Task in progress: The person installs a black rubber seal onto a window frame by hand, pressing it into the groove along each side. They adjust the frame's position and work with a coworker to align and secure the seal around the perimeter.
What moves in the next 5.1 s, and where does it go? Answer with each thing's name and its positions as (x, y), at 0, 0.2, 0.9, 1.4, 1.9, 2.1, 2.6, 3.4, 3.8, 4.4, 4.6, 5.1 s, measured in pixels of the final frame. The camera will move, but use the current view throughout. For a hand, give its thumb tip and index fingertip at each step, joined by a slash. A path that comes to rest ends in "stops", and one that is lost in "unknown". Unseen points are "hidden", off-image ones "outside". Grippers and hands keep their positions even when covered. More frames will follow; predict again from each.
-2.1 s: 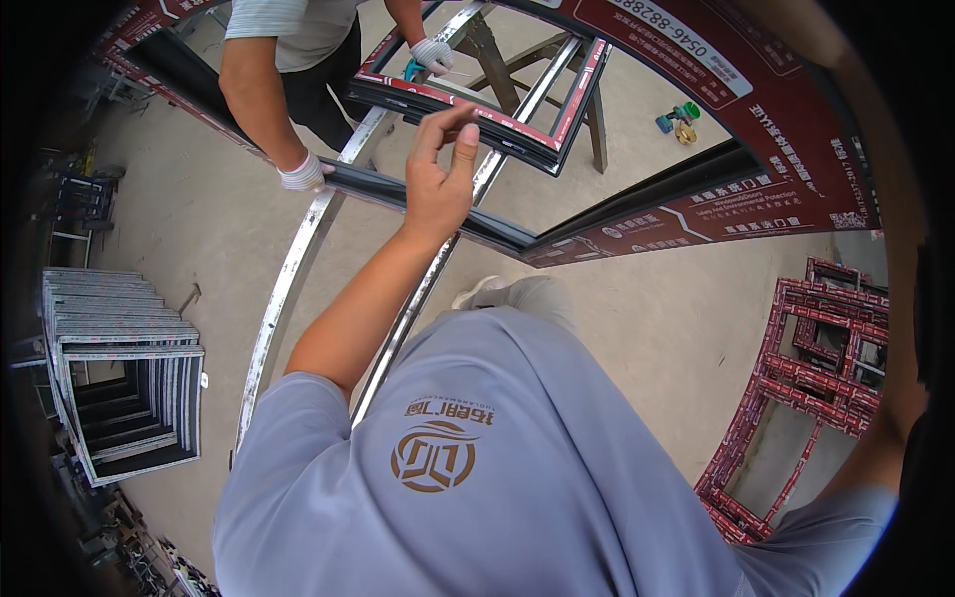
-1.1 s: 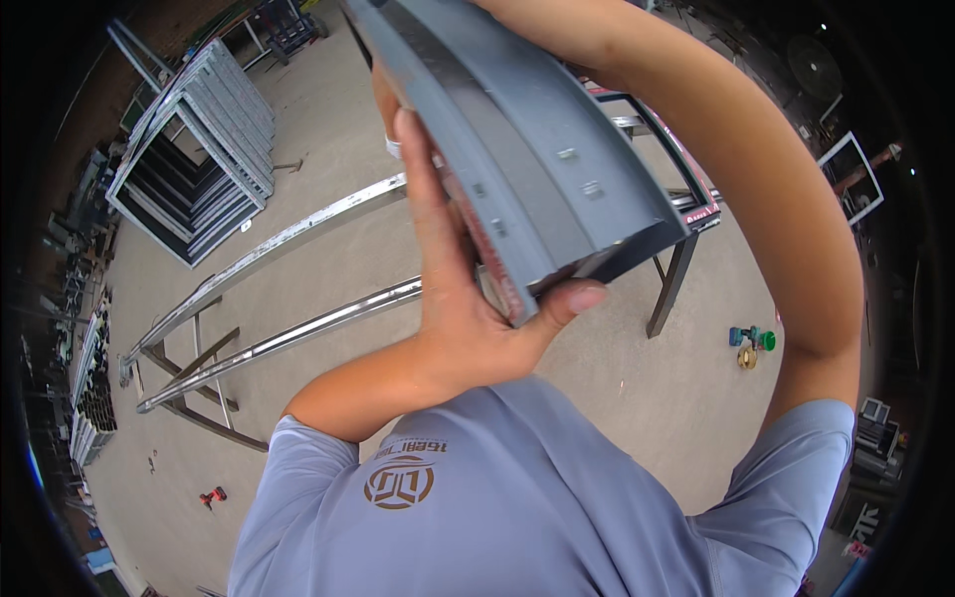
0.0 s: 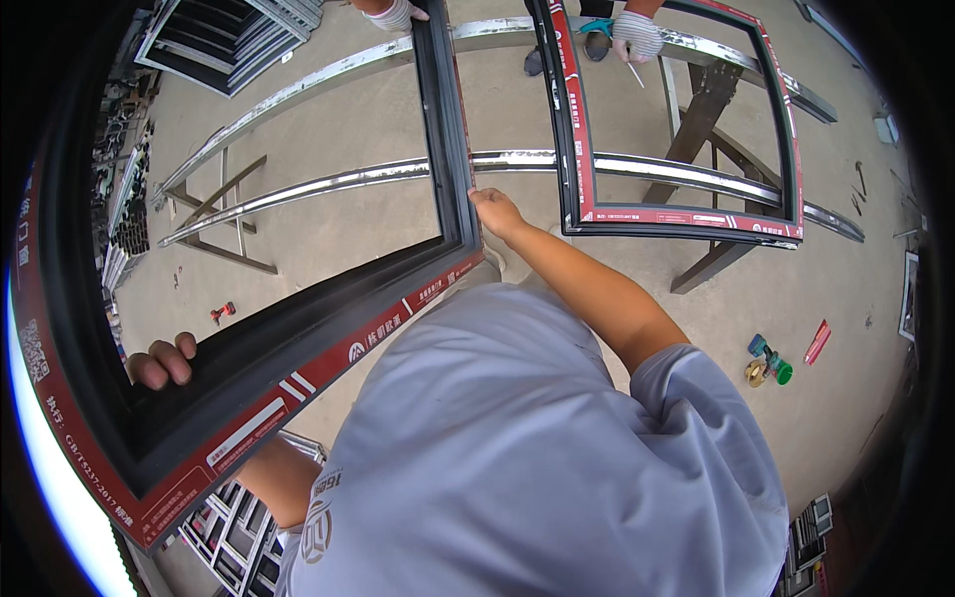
large black window frame with red film: (291, 164) (284, 172) (296, 185) (299, 190) (303, 189) (299, 190) (300, 187) (301, 186) (299, 185) (294, 187) stops
black rubber seal strip: (434, 112) (435, 114) (437, 130) stops
left hand: (177, 500)/(132, 393) (181, 486)/(153, 411) (152, 440)/(170, 415) (148, 426)/(170, 414) (157, 424)/(169, 419) (156, 422)/(166, 413) (148, 413)/(164, 408) (154, 418)/(177, 420) (161, 433)/(174, 426) (158, 418)/(174, 419) (154, 416)/(171, 416) (165, 441)/(173, 421)
right hand: (470, 190)/(479, 197) (452, 203)/(486, 182) (449, 209)/(480, 193) (448, 201)/(475, 192) (448, 205)/(466, 187) (450, 205)/(469, 189) (443, 211)/(472, 179) (443, 217)/(472, 206) (446, 211)/(475, 209) (450, 211)/(465, 213) (447, 208)/(467, 209) (445, 204)/(471, 205)

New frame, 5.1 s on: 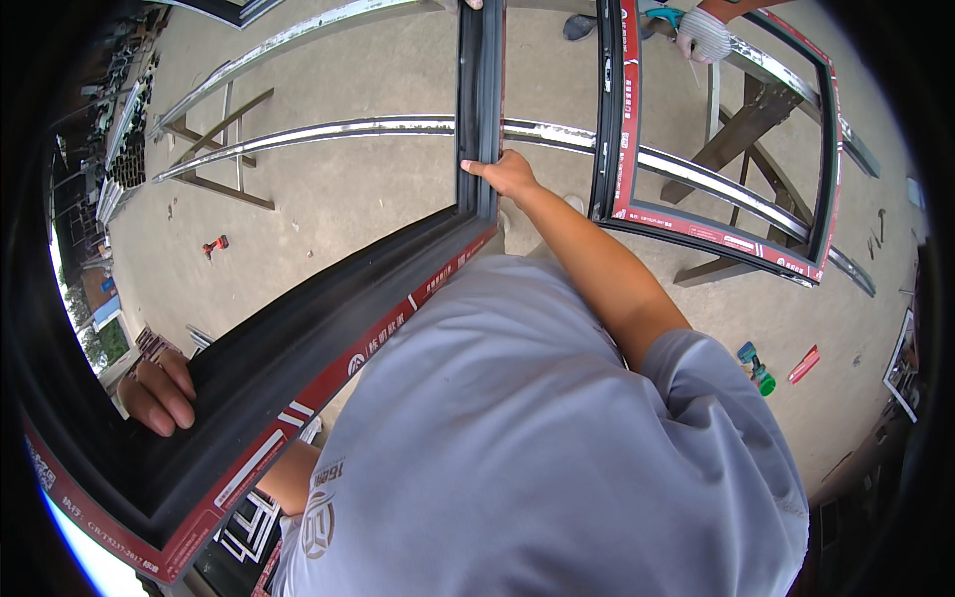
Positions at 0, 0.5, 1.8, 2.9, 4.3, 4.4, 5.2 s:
large black window frame with red film: (298, 149) (300, 147) (257, 120) (338, 89) (372, 115) (371, 116) (377, 121)
black rubber seal strip: (466, 90) (466, 89) (468, 85) (461, 83) (473, 70) (478, 69) (487, 85)
left hand: (160, 451)/(165, 426) (157, 426)/(168, 423) (124, 390)/(113, 323) (222, 210)/(237, 188) (467, 69)/(477, 75) (470, 70)/(480, 75) (481, 82)/(492, 82)
right hand: (465, 166)/(491, 170) (467, 158)/(492, 161) (459, 162)/(499, 161) (461, 164)/(492, 168) (509, 60)/(522, 71) (510, 59)/(521, 71) (504, 57)/(511, 78)

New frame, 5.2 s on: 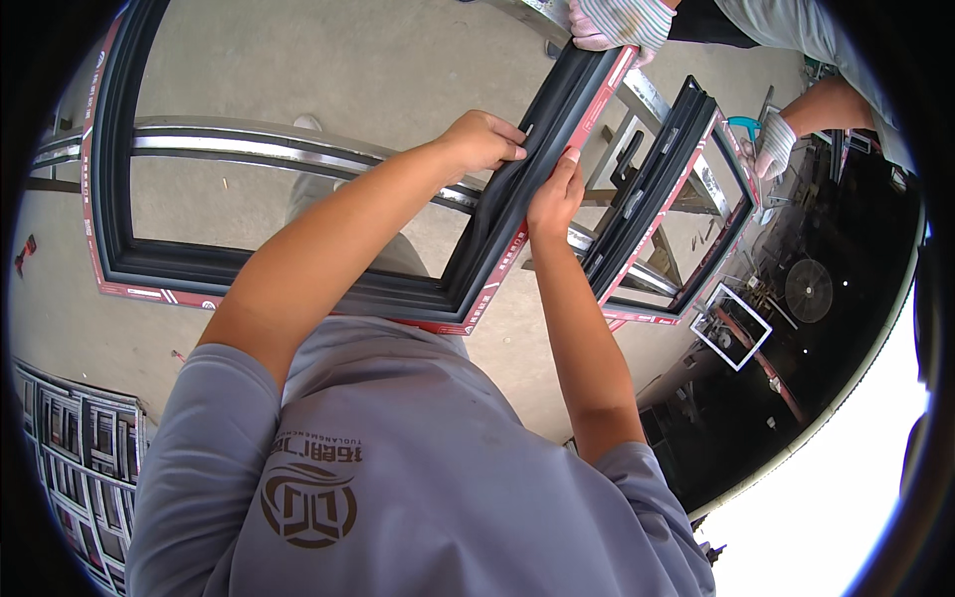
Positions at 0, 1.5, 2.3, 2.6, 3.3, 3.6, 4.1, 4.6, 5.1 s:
black rubber seal strip: (522, 152) (537, 134) (519, 166) stops
left hand: (526, 154)/(521, 143) (527, 162)/(519, 161) (499, 220)/(489, 217) (500, 222)/(491, 222) (495, 215)/(489, 222) (494, 216)/(489, 226) (487, 224)/(487, 231) (482, 225)/(486, 232) (494, 226)/(493, 227)
right hand: (575, 151)/(549, 156) (499, 190)/(545, 195) (502, 193)/(552, 198) (503, 205)/(556, 199) (503, 207)/(556, 198) (506, 208)/(559, 198) (506, 208)/(558, 199) (509, 216)/(553, 203) (508, 202)/(549, 197)

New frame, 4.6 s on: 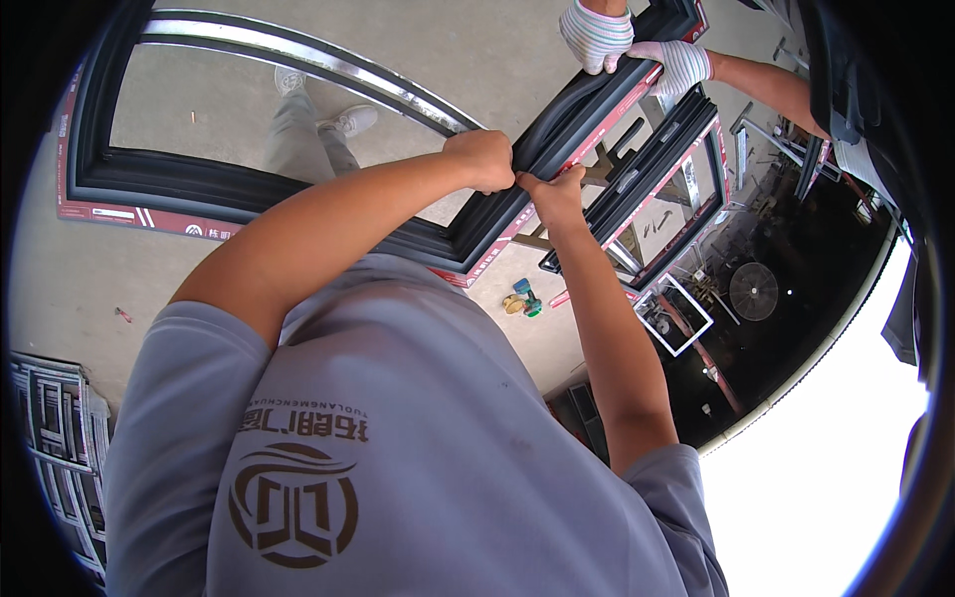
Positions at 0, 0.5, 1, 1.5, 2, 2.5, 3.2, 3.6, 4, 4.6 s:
large black window frame with red film: (336, 60) (337, 60) (335, 63) (341, 64) (345, 64) (345, 66) (352, 66) (346, 48) (404, 8) (426, 0)
black rubber seal strip: (537, 131) (537, 130) (542, 119) (535, 126) (527, 124) (528, 122) (537, 118) (533, 112) (521, 111) (526, 93)
left hand: (492, 178)/(493, 186) (503, 181)/(499, 182) (516, 168)/(509, 174) (502, 181)/(495, 175) (494, 174)/(493, 171) (501, 175)/(501, 170) (504, 173)/(502, 167) (493, 169)/(492, 176) (494, 161)/(484, 160) (486, 149)/(474, 143)
right hand: (518, 173)/(558, 169) (522, 160)/(556, 162) (531, 141)/(575, 149) (526, 145)/(569, 147) (523, 143)/(567, 144) (517, 148)/(572, 150) (514, 152)/(571, 155) (506, 162)/(543, 171) (489, 170)/(543, 167) (489, 168)/(529, 172)

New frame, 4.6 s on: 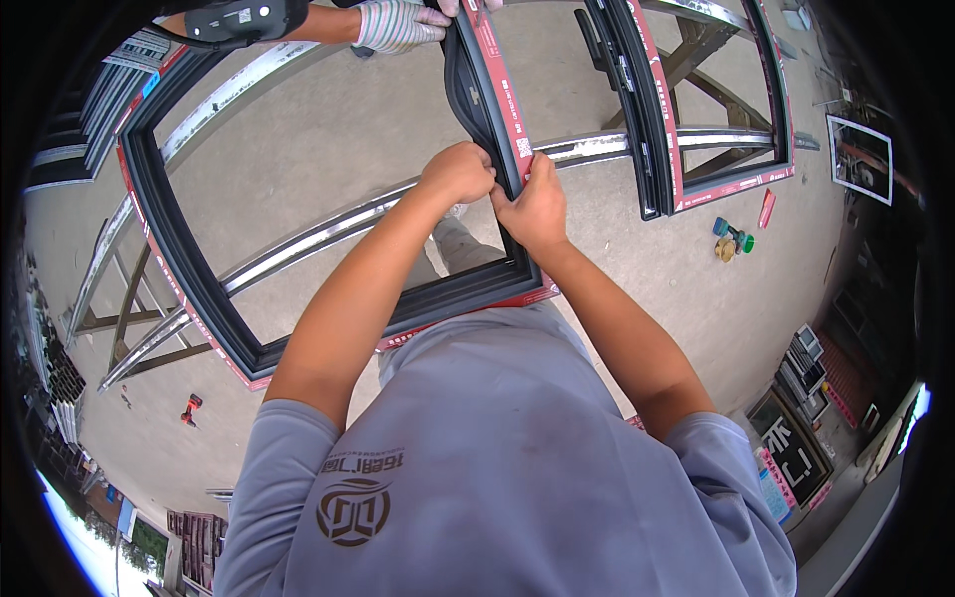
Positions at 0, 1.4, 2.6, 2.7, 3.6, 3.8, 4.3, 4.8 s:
large black window frame with red film: (321, 161) (325, 166) (330, 166) stops
black rubber seal strip: (461, 112) (497, 166) (502, 176) (500, 178) (509, 193) (513, 199) (507, 191) (501, 189)
left hand: (489, 173)/(481, 175) (495, 156)/(523, 137) (508, 171)/(542, 148) (508, 170)/(543, 147) (499, 184)/(544, 148) (502, 199)/(546, 168) (491, 182)/(546, 164) (499, 180)/(541, 160)
right hand: (496, 188)/(528, 161) (502, 175)/(536, 168) (510, 187)/(549, 175) (513, 187)/(549, 175) (514, 230)/(558, 196) (521, 241)/(564, 218) (518, 234)/(565, 218) (509, 197)/(548, 199)

